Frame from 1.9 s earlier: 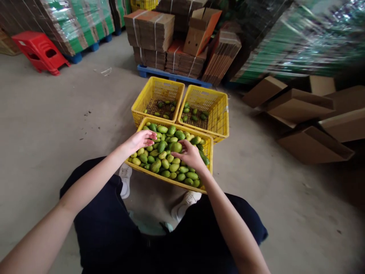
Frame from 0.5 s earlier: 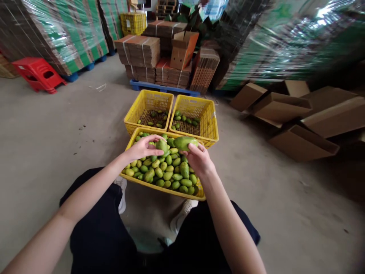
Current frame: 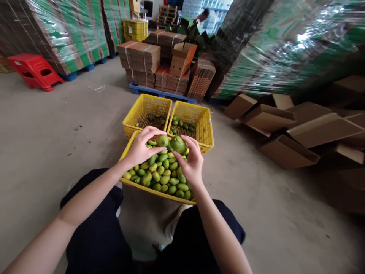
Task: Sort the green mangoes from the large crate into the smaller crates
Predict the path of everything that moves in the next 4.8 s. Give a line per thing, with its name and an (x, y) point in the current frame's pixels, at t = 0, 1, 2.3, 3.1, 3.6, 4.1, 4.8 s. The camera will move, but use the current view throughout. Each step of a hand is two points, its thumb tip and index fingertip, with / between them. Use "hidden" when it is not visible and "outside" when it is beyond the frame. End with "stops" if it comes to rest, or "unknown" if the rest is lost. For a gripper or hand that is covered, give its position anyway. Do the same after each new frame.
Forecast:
large green mango: (178, 145) (174, 148) (176, 146) (173, 147) (173, 147) (175, 147) (174, 158)
yellowish-green mango: (161, 141) (160, 145) (163, 145) (162, 144) (162, 145) (163, 144) (161, 151)
left hand: (166, 147)/(166, 136) (166, 144)/(163, 144) (165, 149)/(163, 141) (162, 149)/(164, 144) (161, 149)/(165, 144) (163, 148)/(165, 140) (158, 146)/(165, 146)
right hand: (174, 151)/(181, 138) (172, 151)/(179, 143) (175, 152)/(180, 142) (177, 155)/(175, 146) (177, 155)/(173, 147) (173, 152)/(179, 145) (176, 154)/(176, 152)

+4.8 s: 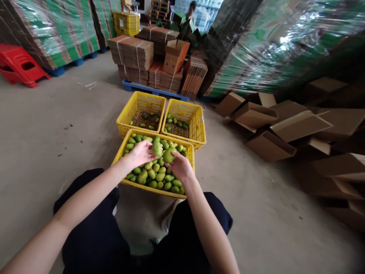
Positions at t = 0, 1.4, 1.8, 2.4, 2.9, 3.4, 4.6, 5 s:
large green mango: (169, 155) (175, 157) (177, 158) (176, 158) (171, 157) (175, 155) (179, 150) (176, 152)
yellowish-green mango: (157, 148) (150, 146) (148, 147) (147, 147) (150, 153) (153, 156) (163, 145) (163, 145)
left hand: (153, 144)/(160, 144) (152, 137)/(154, 140) (152, 138)/(152, 139) (149, 134)/(149, 138) (149, 140)/(151, 143) (150, 146)/(158, 146) (169, 152)/(163, 140) (169, 152)/(166, 142)
right hand: (171, 151)/(171, 150) (177, 148)/(173, 148) (179, 147)/(176, 149) (178, 146)/(177, 148) (177, 144)/(171, 147) (179, 153)/(177, 145) (170, 155)/(181, 145) (169, 155)/(178, 146)

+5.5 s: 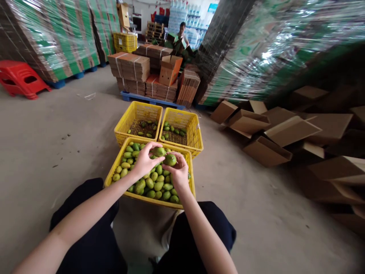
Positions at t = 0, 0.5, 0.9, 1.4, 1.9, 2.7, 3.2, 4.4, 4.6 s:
large green mango: (170, 160) (171, 158) (170, 159) (169, 160) (168, 162) (175, 153) (175, 156) (165, 165) (166, 165)
yellowish-green mango: (159, 152) (158, 152) (155, 151) (153, 154) (156, 154) (160, 151) (162, 147) (147, 153) (146, 151)
left hand: (164, 158)/(161, 149) (164, 158)/(161, 149) (160, 150)/(155, 147) (151, 152)/(154, 150) (155, 150)/(157, 152) (161, 154)/(163, 145) (161, 152)/(161, 140) (147, 145)/(151, 147) (145, 143)/(147, 146)
right hand: (163, 165)/(170, 154) (166, 163)/(173, 154) (168, 158)/(172, 155) (172, 154)/(165, 155) (170, 153)/(163, 160) (171, 157)/(181, 150) (173, 158)/(177, 150) (167, 152)/(163, 156) (165, 154)/(163, 157)

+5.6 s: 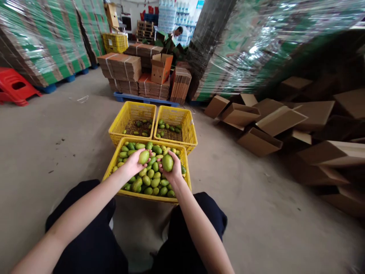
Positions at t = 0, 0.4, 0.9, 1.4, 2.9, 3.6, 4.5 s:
large green mango: (168, 162) (162, 163) (169, 170) (168, 174) (171, 152) (165, 155) (164, 154)
yellowish-green mango: (144, 157) (143, 157) (143, 167) (146, 167) (154, 151) (152, 152) (148, 149)
left hand: (146, 150)/(149, 149) (144, 150)/(151, 149) (151, 154)/(153, 163) (154, 157)/(156, 166) (160, 158)/(157, 148) (152, 155)/(158, 145) (150, 153)/(153, 141)
right hand: (166, 150)/(163, 154) (165, 150)/(160, 154) (169, 151)/(163, 163) (167, 152)/(161, 168) (165, 155)/(171, 144) (166, 158)/(161, 149) (164, 158)/(161, 149)

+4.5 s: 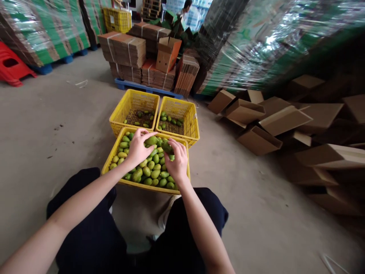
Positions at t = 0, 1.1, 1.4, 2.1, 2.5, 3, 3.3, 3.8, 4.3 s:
large green mango: (168, 147) (167, 150) (167, 151) (168, 153) (173, 144) (172, 148) (166, 156) (169, 167) (172, 174)
yellowish-green mango: (151, 141) (148, 137) (148, 141) (151, 143) (157, 142) (158, 145) (156, 153) (153, 163) (138, 207)
left hand: (153, 145)/(157, 133) (147, 127)/(151, 131) (149, 131)/(151, 136) (150, 138)/(159, 139) (159, 147)/(161, 138) (160, 150)/(165, 142) (161, 147)/(159, 148) (152, 156)/(159, 160) (154, 195)/(149, 198)
right hand: (168, 151)/(166, 142) (174, 138)/(165, 141) (171, 142)/(166, 147) (174, 145)/(168, 145) (168, 149)/(178, 138) (167, 151)/(174, 146) (163, 152)/(165, 152) (168, 160)/(166, 161) (169, 164)/(170, 166)

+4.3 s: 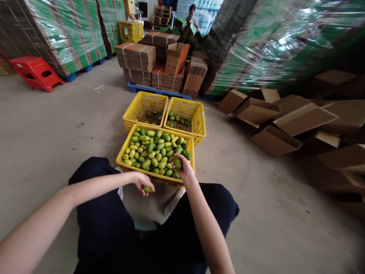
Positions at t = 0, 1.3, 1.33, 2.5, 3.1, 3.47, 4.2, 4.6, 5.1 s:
large green mango: (178, 162) (178, 134) (181, 125) hidden hidden hidden hidden hidden hidden
yellowish-green mango: (147, 189) hidden hidden hidden hidden hidden (161, 137) (159, 135) (156, 132)
long deep-green mango: hidden (175, 158) (175, 158) (175, 158) (175, 158) (175, 156) (176, 138) (167, 136) (166, 137)
left hand: (161, 180)/(157, 183) (144, 166)/(143, 163) (144, 166)/(144, 163) (143, 167)/(142, 163) (145, 166)/(144, 162) (151, 168)/(147, 163) (164, 141)/(161, 133) (161, 138)/(159, 128) (159, 134)/(159, 129)
right hand: (175, 154)/(176, 155) (180, 128)/(180, 133) (180, 128)/(180, 133) (165, 153)/(160, 145) (166, 149)/(169, 145) (169, 162)/(175, 163) (172, 142)/(175, 135) (167, 139)/(168, 132) (161, 140)/(166, 134)

